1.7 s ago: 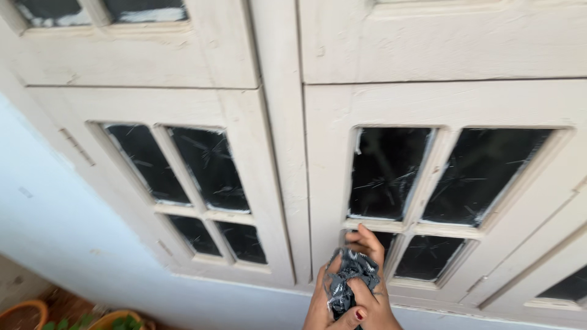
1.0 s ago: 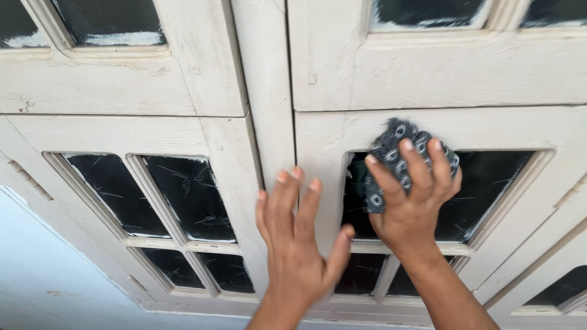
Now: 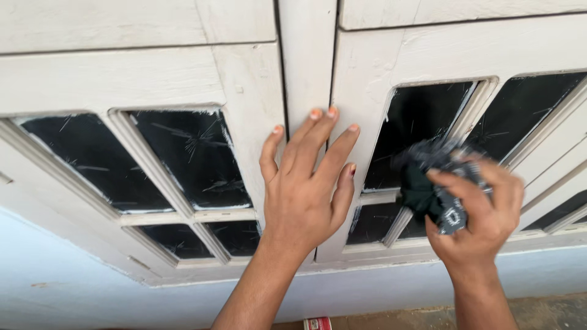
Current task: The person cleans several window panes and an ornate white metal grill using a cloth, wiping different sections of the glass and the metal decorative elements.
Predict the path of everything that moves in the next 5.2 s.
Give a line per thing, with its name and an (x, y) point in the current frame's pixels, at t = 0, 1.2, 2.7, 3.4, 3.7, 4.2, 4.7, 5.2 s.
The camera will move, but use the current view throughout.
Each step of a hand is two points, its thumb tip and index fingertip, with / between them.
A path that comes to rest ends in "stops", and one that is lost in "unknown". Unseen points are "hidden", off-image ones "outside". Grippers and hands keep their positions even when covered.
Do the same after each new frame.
dark grey patterned cloth: (436, 183) (219, 227) (80, 213) (152, 256) (228, 281) (279, 235) (294, 245) (195, 140)
short cream four-pane window shutter: (151, 174) (151, 174) (151, 174) (151, 174) (151, 174) (151, 174) (151, 174) (142, 203)
tall cream glazed window shutter: (128, 20) (128, 20) (128, 20) (128, 20) (128, 20) outside outside hidden
left hand: (344, 166)/(348, 130) (205, 230)/(216, 201) (69, 227)/(74, 206) (131, 270)/(146, 251) (198, 297)/(218, 271) (269, 55)/outside (214, 82)/(158, 78) unknown
right hand: (424, 194)/(431, 173) (316, 297)/(310, 290) (133, 185)/(90, 166) (152, 266)/(143, 249) (235, 265)/(257, 237) (289, 218)/(293, 179) (291, 217)/(282, 169) (185, 91)/outside

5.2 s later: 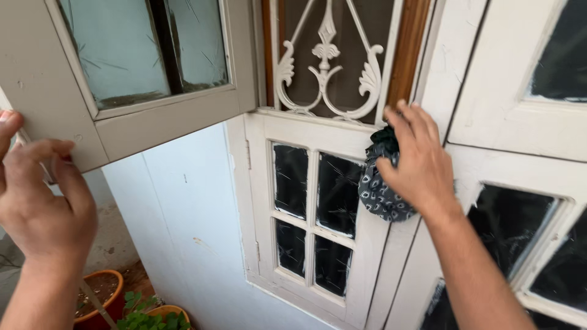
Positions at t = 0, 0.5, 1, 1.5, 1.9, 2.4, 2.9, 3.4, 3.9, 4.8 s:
dark grey patterned cloth: (383, 179) (366, 210) (250, 200) (215, 243) (201, 258) (210, 221) (236, 247) (212, 275) (168, 194) (232, 188)
short cream four-pane window shutter: (312, 211) (297, 223) (216, 239) (215, 228) (225, 231) (220, 226) stops
tall cream glazed window shutter: (147, 55) (136, 36) (149, 116) stops
left hand: (66, 164)/(70, 162) (81, 154)/(38, 113) (125, 228)/(113, 218) (104, 209)/(101, 215) (102, 223)/(113, 233) (104, 228)/(115, 235) stops
right hand: (389, 160)/(387, 117) (350, 166)/(356, 144) (261, 193)/(278, 178) (206, 250)/(215, 239) (178, 280)/(182, 269) (197, 233)/(208, 221) (241, 250)/(240, 244) (201, 292)/(208, 276) (157, 220)/(169, 197) (233, 203)/(225, 196)

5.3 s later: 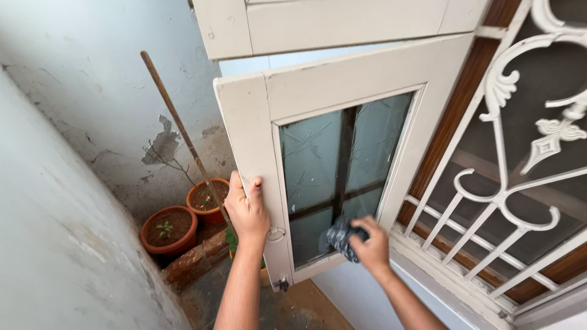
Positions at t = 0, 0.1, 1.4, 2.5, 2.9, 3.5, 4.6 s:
dark grey patterned cloth: (344, 238) (357, 216) (257, 97) (320, 248) (400, 139) (381, 220) (348, 224)
short cream four-pane window shutter: (341, 174) (343, 179) (348, 181) stops
left hand: (256, 176)/(254, 183) (258, 178)/(257, 184) (259, 192)/(261, 196) (258, 181)/(257, 189) (259, 183)/(258, 191) (264, 187)/(262, 193) (261, 179)/(260, 187)
right hand: (356, 237)/(353, 227) (374, 216)/(377, 203) (250, 128)/(255, 106) (320, 265)/(316, 252) (387, 152)/(389, 166) (367, 230)/(375, 220) (362, 227)/(359, 217)

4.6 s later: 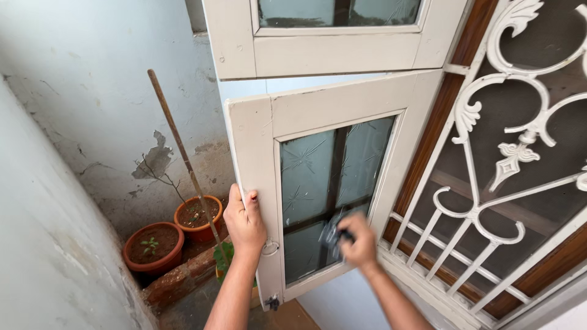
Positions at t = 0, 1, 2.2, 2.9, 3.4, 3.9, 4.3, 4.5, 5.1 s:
dark grey patterned cloth: (335, 236) (332, 133) (301, 278) (346, 272) (292, 277) (337, 271) (352, 239) (410, 154) (401, 171)
short cream four-pane window shutter: (332, 192) (326, 192) (328, 180) (311, 194) (312, 199) (322, 190) (330, 183) stops
left hand: (253, 189)/(252, 198) (236, 184)/(246, 187) (243, 186)/(249, 184) (238, 189)/(248, 174) (237, 189)/(245, 172) (236, 187)/(242, 171) (242, 182)/(250, 173) (243, 181)/(251, 170) (249, 180)/(255, 173)
right hand: (347, 238)/(344, 229) (318, 160)/(336, 133) (308, 286)/(305, 274) (353, 268)/(351, 261) (300, 285)/(301, 281) (339, 276)/(339, 262) (379, 233)/(372, 229) (415, 153)/(435, 133) (388, 165)/(429, 155)

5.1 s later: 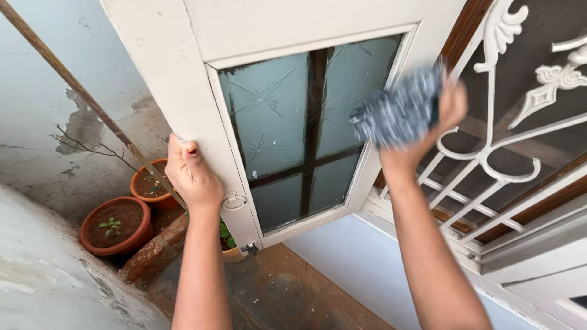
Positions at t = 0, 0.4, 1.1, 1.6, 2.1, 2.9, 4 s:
dark grey patterned cloth: (402, 110) (285, 162) outside (545, 96) outside (459, 257) (436, 164)
short cream four-pane window shutter: (312, 133) (311, 129) (316, 162) (417, 216) (523, 198) (502, 151) (504, 146)
left hand: (187, 147)/(201, 131) (184, 141)/(200, 139) (211, 189)/(218, 189) (365, 279)/(343, 263) outside outside outside
right hand: (384, 102)/(442, 83) (287, 171)/(279, 166) (357, 56)/outside outside/(520, 44) outside (442, 265)/(435, 255) (401, 156)/(407, 145)

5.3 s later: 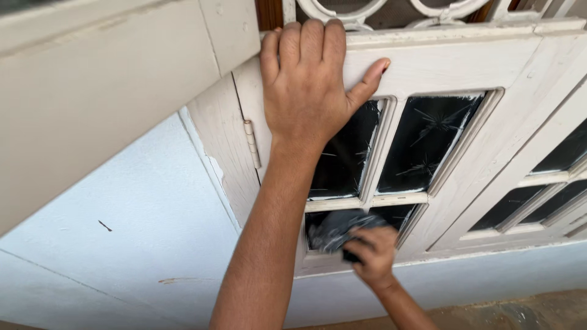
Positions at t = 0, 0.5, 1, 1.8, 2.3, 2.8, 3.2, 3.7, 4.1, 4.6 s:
dark grey patterned cloth: (344, 233) (388, 220) (379, 262) (387, 285) (299, 275) (383, 30) outside (445, 38) (313, 7) outside
right hand: (355, 251)/(351, 247) (397, 233)/(395, 224) (389, 266)/(383, 260) (398, 275)/(400, 265) (325, 262)/(320, 258) (406, 85)/(418, 42) (388, 44)/(384, 17) outside (341, 6)/outside (349, 26)/outside

